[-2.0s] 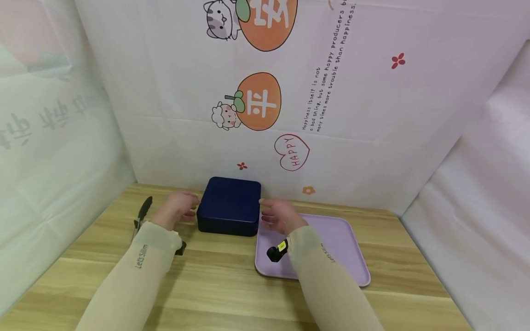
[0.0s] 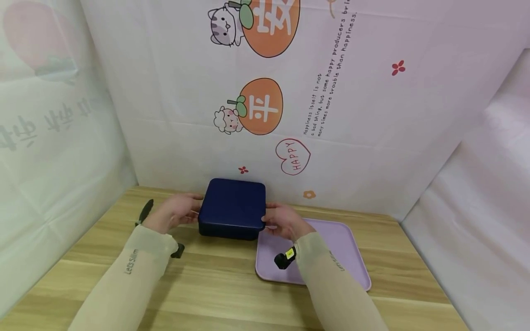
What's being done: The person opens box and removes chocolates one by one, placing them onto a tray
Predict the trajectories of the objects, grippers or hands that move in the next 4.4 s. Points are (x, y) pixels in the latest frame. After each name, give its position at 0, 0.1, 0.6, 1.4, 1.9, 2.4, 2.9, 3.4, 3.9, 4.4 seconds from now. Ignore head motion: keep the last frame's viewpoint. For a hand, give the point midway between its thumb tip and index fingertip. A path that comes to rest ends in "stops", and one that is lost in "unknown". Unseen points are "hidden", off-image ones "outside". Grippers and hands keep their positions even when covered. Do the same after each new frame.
dark blue square box lid: (234, 203) (233, 204) (233, 210) (229, 219) (223, 231) (213, 254) (208, 272) (210, 276) (212, 275) (215, 273)
left hand: (207, 202) (208, 201) (209, 204) (203, 211) (195, 224) (186, 246) (181, 265) (182, 269) (192, 269) (199, 281)
right hand: (267, 212) (268, 213) (269, 217) (265, 216) (262, 225) (256, 248) (249, 269) (247, 280) (241, 294) (240, 318)

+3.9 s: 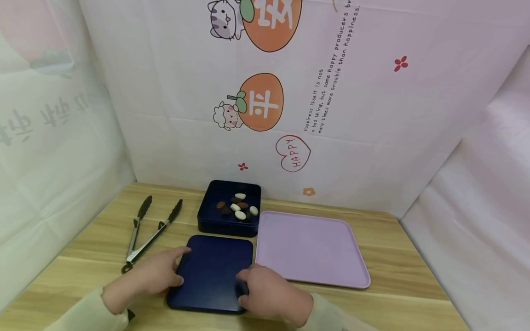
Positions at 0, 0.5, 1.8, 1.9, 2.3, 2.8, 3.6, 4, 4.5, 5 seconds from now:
left hand: (192, 266) (199, 278) (202, 277) (202, 276) (202, 277) (201, 277) (201, 277) (202, 277) (197, 264) (159, 235)
right hand: (241, 292) (240, 315) (272, 258) (287, 247) (324, 248) (331, 266) (329, 269) stops

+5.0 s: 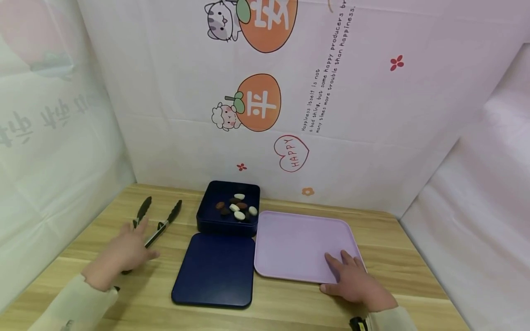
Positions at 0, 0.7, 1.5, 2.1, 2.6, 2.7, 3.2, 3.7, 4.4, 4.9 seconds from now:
metal tongs with black tips: (150, 230) (148, 232) (138, 215) (127, 206) (127, 207) (127, 207) (129, 205) (125, 193) (157, 171) (194, 173)
left hand: (158, 235) (138, 239) (127, 228) (114, 199) (114, 192) (113, 192) (116, 188) (111, 181) (150, 157) (194, 162)

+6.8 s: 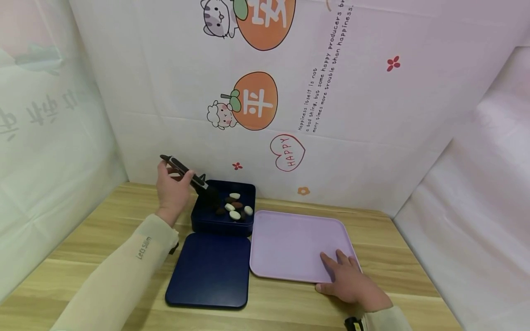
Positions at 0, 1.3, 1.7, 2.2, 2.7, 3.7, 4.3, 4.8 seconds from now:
metal tongs with black tips: (190, 177) (244, 176) (259, 185) (264, 193) (265, 195) (239, 174) (210, 168) (199, 179)
brown oval chocolate: hidden (260, 204) (266, 212) hidden hidden (261, 217) stops
left hand: (187, 164) (245, 162) (263, 173) (269, 182) (271, 183) (241, 161) (212, 156) (199, 164)

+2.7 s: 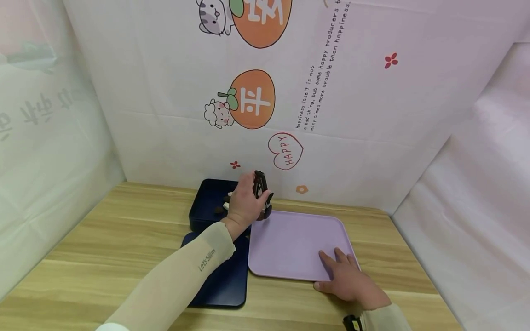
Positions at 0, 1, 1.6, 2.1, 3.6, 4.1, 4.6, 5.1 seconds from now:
metal tongs with black tips: (263, 194) (237, 173) (207, 168) (197, 178) (191, 182) (190, 178) (211, 174) (232, 183)
left hand: (269, 181) (238, 160) (209, 155) (196, 163) (186, 168) (187, 165) (208, 163) (234, 171)

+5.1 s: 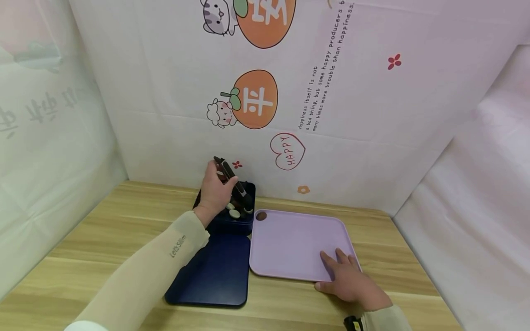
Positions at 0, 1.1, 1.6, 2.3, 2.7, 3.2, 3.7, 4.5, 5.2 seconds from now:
metal tongs with black tips: (234, 183) (239, 185) (236, 183) (219, 171) (213, 170) (245, 171) (275, 187) (288, 196) (280, 179)
white oval chocolate: hidden hidden hidden (242, 197) (244, 193) hidden hidden (289, 218) (289, 218)
left hand: (236, 171) (244, 174) (237, 167) (214, 158) (203, 157) (240, 157) (278, 175) (293, 187) (279, 167)

